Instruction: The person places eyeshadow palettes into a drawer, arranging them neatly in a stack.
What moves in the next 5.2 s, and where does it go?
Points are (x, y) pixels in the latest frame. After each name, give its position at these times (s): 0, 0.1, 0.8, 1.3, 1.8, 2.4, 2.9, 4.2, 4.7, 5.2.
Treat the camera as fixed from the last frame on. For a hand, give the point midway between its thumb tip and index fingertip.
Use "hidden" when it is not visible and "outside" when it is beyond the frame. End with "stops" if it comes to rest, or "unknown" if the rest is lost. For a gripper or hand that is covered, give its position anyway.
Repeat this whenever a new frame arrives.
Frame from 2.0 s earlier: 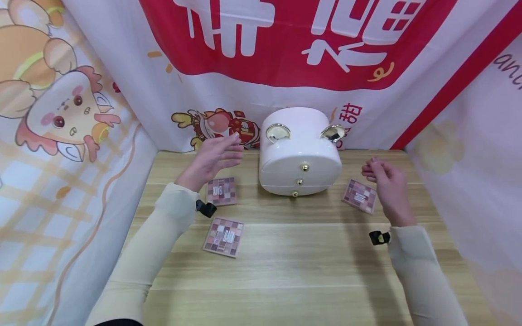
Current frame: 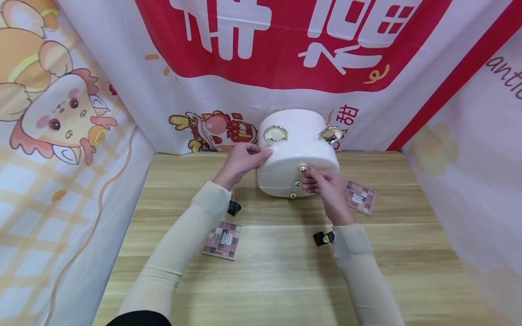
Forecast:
white drawer with gold knob: (300, 168) (300, 168) (300, 168) (301, 173) (302, 184) (304, 198) (303, 202) stops
right hand: (303, 171) (300, 170) (297, 169) (298, 178) (301, 188) (302, 202) (301, 206) (322, 209) (337, 215) (355, 205)

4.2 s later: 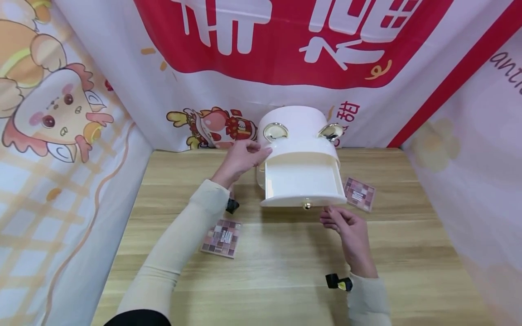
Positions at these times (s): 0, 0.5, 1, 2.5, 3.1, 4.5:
pink square eyeshadow palette: (359, 194) (359, 194) (359, 194) (359, 194) (359, 195) (373, 180)
right hand: (322, 208) (338, 214) (356, 203) (363, 199) (362, 198) (382, 183)

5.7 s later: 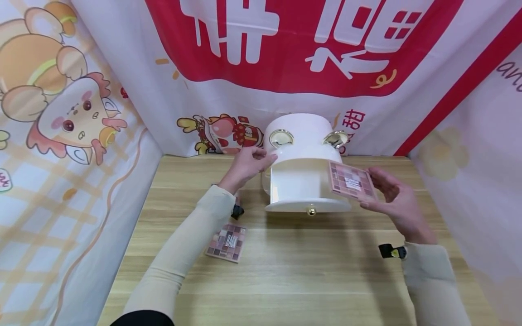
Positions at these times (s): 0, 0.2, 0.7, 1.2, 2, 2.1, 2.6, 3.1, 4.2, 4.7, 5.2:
pink square eyeshadow palette: (352, 182) (344, 182) (326, 180) (311, 180) (305, 178) (304, 181) stops
left hand: (268, 154) (268, 154) (267, 154) (267, 154) (267, 154) (267, 155) (267, 155) (267, 154) (260, 157) (247, 162) (233, 176)
right hand: (360, 184) (352, 184) (334, 182) (322, 177) (316, 174) (316, 175) (326, 168) (342, 160) (333, 158) stops

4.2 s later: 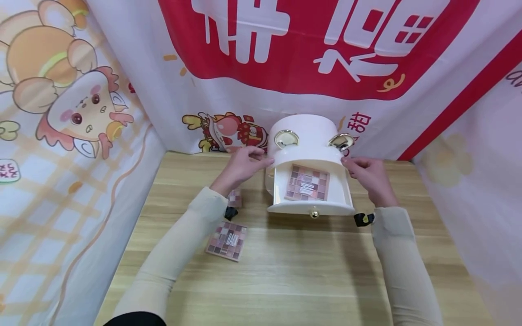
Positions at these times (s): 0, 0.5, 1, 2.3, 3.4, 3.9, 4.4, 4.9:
pink square eyeshadow palette: (227, 240) (227, 240) (227, 240) (227, 240) (229, 241) (227, 237) (224, 221) (226, 210)
left hand: (265, 157) (253, 161) (238, 175) (223, 233) (219, 238) (217, 233) (213, 219) (215, 210)

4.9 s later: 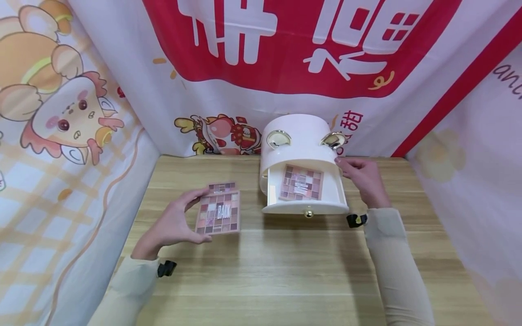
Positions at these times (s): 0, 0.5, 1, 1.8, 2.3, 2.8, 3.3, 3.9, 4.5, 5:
pink square eyeshadow palette: (219, 213) (229, 203) (243, 193) (269, 184) (285, 185) (298, 187) (306, 184) stops
left hand: (208, 213) (219, 203) (232, 193) (256, 183) (271, 185) (285, 185) (297, 183) (299, 185) (292, 174) (273, 163)

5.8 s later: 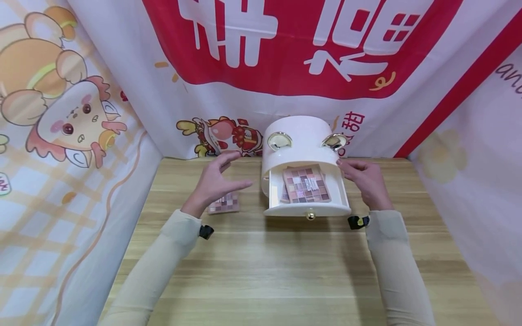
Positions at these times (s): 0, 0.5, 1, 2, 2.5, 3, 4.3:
pink square eyeshadow palette: (223, 201) (223, 201) (223, 201) (223, 201) (223, 197) (223, 198) (223, 185)
left hand: (242, 167) (233, 172) (227, 179) (217, 195) (214, 198) (214, 199) (211, 183)

